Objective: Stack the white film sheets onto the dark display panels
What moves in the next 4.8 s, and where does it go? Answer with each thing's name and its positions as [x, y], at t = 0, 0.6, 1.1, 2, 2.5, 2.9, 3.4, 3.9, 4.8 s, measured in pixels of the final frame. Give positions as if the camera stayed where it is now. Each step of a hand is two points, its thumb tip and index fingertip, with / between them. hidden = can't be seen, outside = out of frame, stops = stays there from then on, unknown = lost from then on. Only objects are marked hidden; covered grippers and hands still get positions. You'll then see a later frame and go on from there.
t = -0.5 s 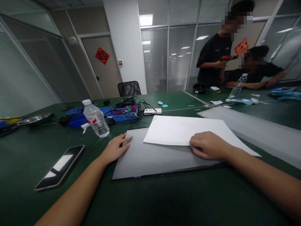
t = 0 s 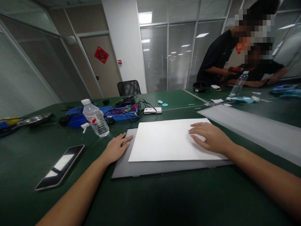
opaque white film sheet: [172, 139] [167, 147] [166, 149] stops
translucent film sheet: [254, 127] [254, 127] [259, 129] [188, 137] [182, 141] [176, 143] [169, 147] [168, 151] [168, 151]
translucent film sheet: hidden hidden hidden [260, 127] [260, 127] [260, 127] [260, 127] [260, 129] [192, 133]
right hand: [194, 138]/[188, 135] [192, 141]/[187, 131] [219, 124]/[230, 122] [196, 145]/[189, 137] [211, 128]/[210, 124] [204, 132]/[206, 125] [202, 131]/[204, 130] [223, 124]/[232, 125] [194, 148]/[190, 148]

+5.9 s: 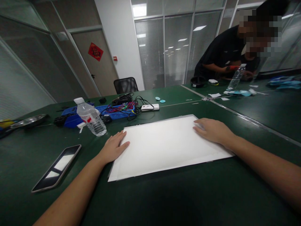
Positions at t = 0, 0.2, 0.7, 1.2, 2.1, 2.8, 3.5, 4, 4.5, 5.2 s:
dark display panel: hidden hidden hidden hidden [166, 145] [166, 145] [171, 137] [169, 138] [175, 134] [170, 126]
opaque white film sheet: [165, 146] [165, 146] [165, 146] [165, 145] [166, 142] [165, 143] [171, 133] [169, 135] [172, 129] [169, 122]
translucent film sheet: [166, 144] [166, 143] [165, 145] [165, 144] [166, 142] [165, 143] [171, 133] [169, 134] [172, 128] [169, 121]
left hand: [129, 142]/[126, 133] [128, 143]/[126, 132] [126, 142]/[126, 133] [136, 184]/[143, 141] [144, 178]/[148, 147] [130, 137]/[127, 129] [128, 136]/[128, 129] [126, 134]/[128, 130] [128, 142]/[128, 132] [125, 139]/[130, 134]

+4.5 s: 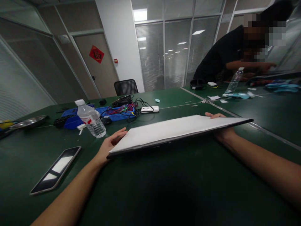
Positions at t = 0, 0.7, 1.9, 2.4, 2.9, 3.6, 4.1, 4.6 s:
dark display panel: [174, 136] [169, 128] hidden [230, 130] [180, 164] [152, 151] stops
opaque white film sheet: [172, 131] [168, 124] hidden [224, 110] [253, 128] stops
translucent film sheet: [172, 130] [168, 123] hidden hidden [249, 131] [249, 131] [244, 127] hidden
left hand: [128, 143]/[128, 133] [125, 141]/[130, 136] [111, 136]/[105, 131] [110, 136]/[105, 131] unknown
right hand: [213, 118]/[213, 121] [212, 119]/[236, 101] unknown

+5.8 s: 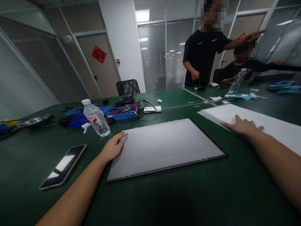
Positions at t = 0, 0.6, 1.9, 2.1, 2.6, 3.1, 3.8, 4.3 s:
opaque white film sheet: [256, 126] [256, 126] [256, 126] [256, 126] [256, 126] [261, 128] [175, 136] [169, 138]
translucent film sheet: [252, 126] [225, 130] [160, 144] stops
right hand: [220, 121]/[233, 115] [199, 126]/[199, 120] [190, 133]/[191, 125] [190, 134]/[190, 125] [209, 122]/[213, 115] [217, 118]/[218, 122] [180, 137]/[179, 130] [196, 126]/[198, 121]

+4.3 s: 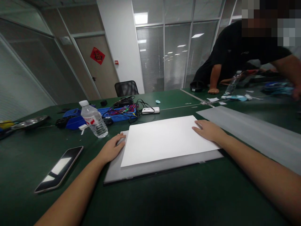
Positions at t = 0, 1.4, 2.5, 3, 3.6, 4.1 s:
opaque white film sheet: [167, 139] [159, 147] stops
translucent film sheet: [252, 131] hidden [174, 137] [163, 143] [159, 146] [159, 146]
left hand: [126, 141]/[126, 136] [126, 144]/[126, 136] [127, 142]/[126, 136] [127, 141]/[126, 136] [126, 143]/[125, 134] [121, 146]/[125, 134]

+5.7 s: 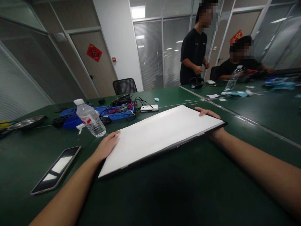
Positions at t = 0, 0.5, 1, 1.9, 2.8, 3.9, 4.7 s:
dark display panel: [160, 137] [165, 134] [166, 130] [218, 114] [243, 123] [161, 147] [161, 147]
opaque white film sheet: [159, 134] [164, 129] [165, 124] hidden hidden [251, 119] [251, 119]
translucent film sheet: [159, 133] [164, 128] [165, 124] hidden hidden [245, 119] [207, 128]
left hand: [118, 136]/[120, 132] [124, 141]/[124, 130] [124, 142]/[128, 135] [118, 134]/[113, 126] [116, 134]/[112, 128] [123, 141]/[126, 135] [122, 139]/[121, 134]
right hand: [202, 115]/[201, 118] [210, 114]/[204, 116] unknown

